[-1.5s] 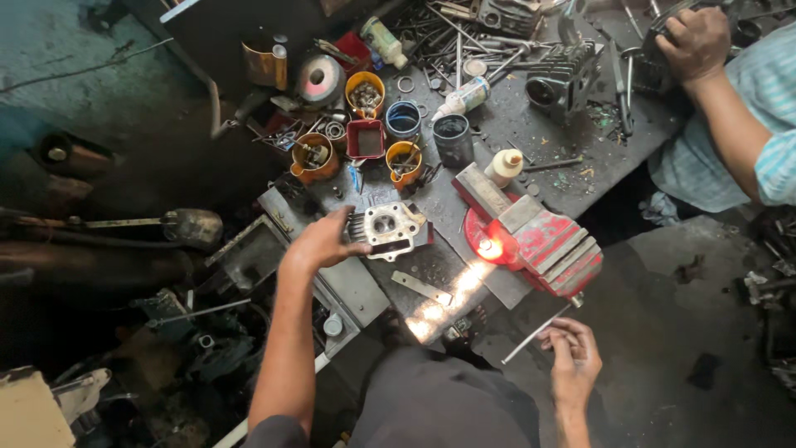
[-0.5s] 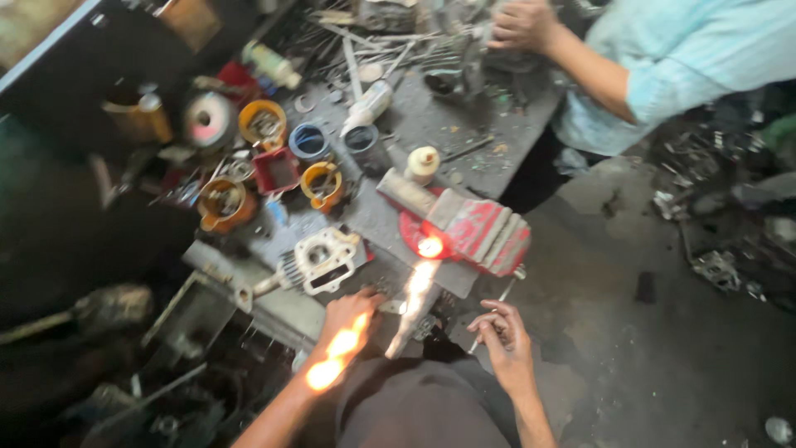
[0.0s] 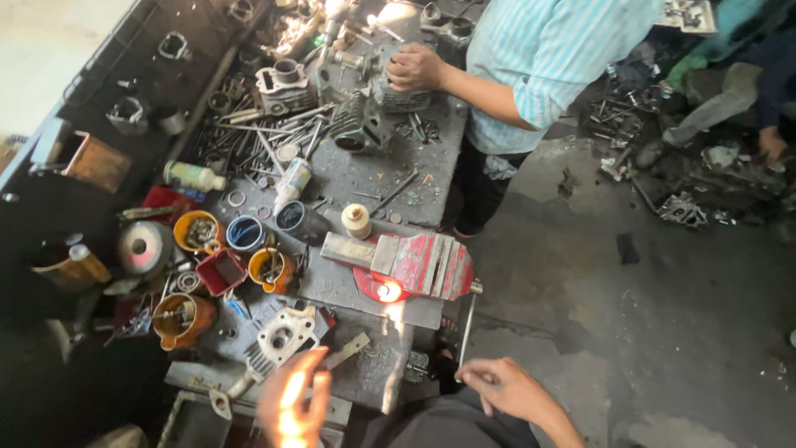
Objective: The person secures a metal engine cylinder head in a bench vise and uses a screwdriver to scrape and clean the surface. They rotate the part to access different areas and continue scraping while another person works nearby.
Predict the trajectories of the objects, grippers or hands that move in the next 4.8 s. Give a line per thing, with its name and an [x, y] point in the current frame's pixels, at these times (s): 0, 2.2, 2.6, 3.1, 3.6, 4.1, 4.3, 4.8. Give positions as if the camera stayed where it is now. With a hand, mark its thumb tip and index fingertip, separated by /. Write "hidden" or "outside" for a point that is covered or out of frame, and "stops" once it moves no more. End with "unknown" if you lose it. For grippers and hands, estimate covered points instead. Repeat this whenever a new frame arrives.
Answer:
metal engine cylinder head: [284, 341] hidden [375, 417] [366, 391] [348, 360] [357, 362] [353, 360] [351, 369]
steel handle of red bench vise: [468, 330] [442, 283] [468, 320] [466, 299] [468, 287] [468, 332] [454, 330] [479, 253]
right hand: [466, 376]/[460, 378] [439, 294]/[435, 284] [457, 306]/[451, 320] [460, 293]/[449, 310] [456, 283]/[447, 294] [486, 378]/[467, 360] [455, 394]/[434, 369] [492, 229]/[479, 221]

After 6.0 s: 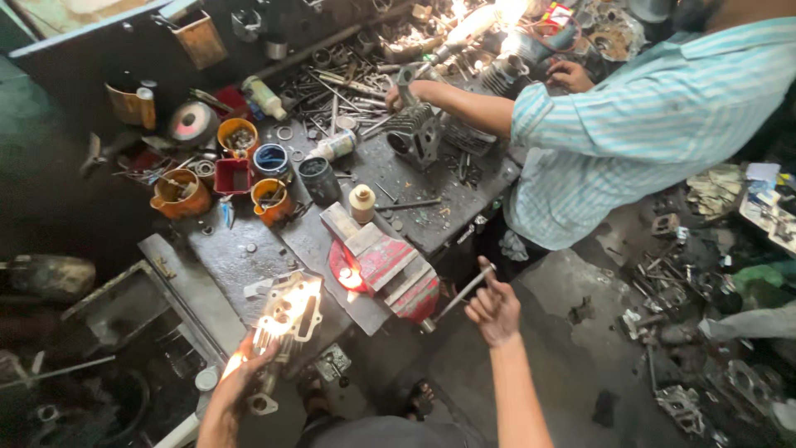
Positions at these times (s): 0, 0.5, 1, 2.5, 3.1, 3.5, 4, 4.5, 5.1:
metal engine cylinder head: [287, 317] [287, 305] [287, 307] [290, 306] [291, 302] [289, 300] stops
steel handle of red bench vise: [459, 297] [456, 293] [450, 301] [434, 334] [440, 326] [462, 298] [461, 298] [444, 309] [463, 297]
left hand: [276, 346]/[275, 328] [274, 336]/[272, 315] [274, 339]/[272, 322] [275, 338]/[282, 328] [277, 331]/[284, 324] [273, 331]/[279, 326] [272, 334]/[276, 325] [269, 330]/[274, 312] [273, 329]/[273, 311]
right hand: [477, 298]/[462, 289] [460, 294]/[445, 283] [461, 297]/[455, 295] [430, 341]/[420, 328] [466, 303]/[441, 319] [491, 301]/[457, 291] [461, 306]/[451, 284] [445, 310]/[438, 313] [464, 310]/[452, 288]

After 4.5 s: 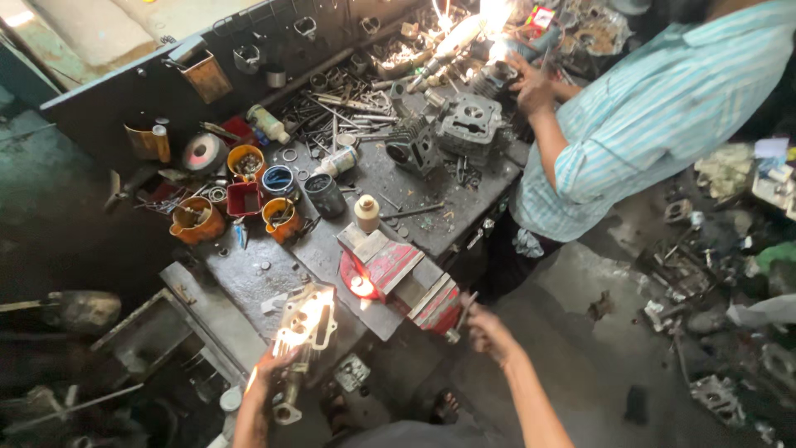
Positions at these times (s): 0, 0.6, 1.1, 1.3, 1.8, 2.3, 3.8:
metal engine cylinder head: [305, 322] [307, 321] [307, 326] [308, 325] [309, 325] [312, 327] [362, 309]
steel handle of red bench vise: [463, 317] [480, 303] [470, 317] [442, 366] [463, 353] [480, 338] [451, 364]
left hand: [293, 351]/[297, 334] [297, 349]/[296, 332] [301, 357]/[296, 342] [303, 357]/[293, 341] [302, 356]/[289, 341] [304, 362]/[295, 343] [366, 357]/[327, 315]
right hand: [464, 318]/[457, 322] [483, 316]/[469, 295] [475, 331]/[461, 303] [466, 396]/[436, 366] [477, 373]/[455, 344] [485, 354]/[472, 346] [449, 396]/[433, 375]

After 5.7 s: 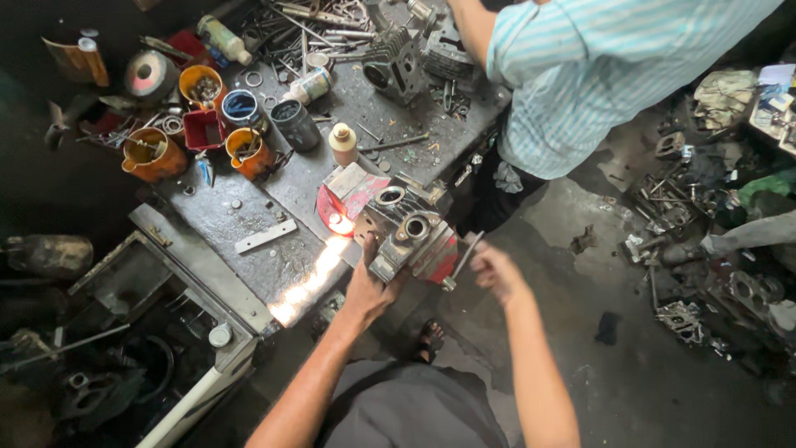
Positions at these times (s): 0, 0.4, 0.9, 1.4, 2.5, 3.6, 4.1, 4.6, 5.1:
metal engine cylinder head: [402, 231] [404, 231] [420, 242] [420, 237] [405, 236] [413, 239] stops
steel handle of red bench vise: [464, 260] [439, 305] [432, 325] [471, 288] [486, 259] [445, 314] [482, 258] [480, 266] [451, 308]
left hand: [407, 271]/[378, 231] [413, 273]/[392, 235] [399, 287]/[393, 242] [399, 288]/[394, 241] [399, 285]/[373, 239] [408, 286]/[382, 249] [414, 289]/[405, 256] stops
right hand: [475, 258]/[461, 244] [416, 343]/[404, 335] [435, 370]/[417, 351] [489, 319]/[480, 316] [500, 263]/[488, 244] [440, 323]/[429, 313] [504, 233]/[501, 224] [493, 250]/[483, 241] [434, 320]/[428, 328]

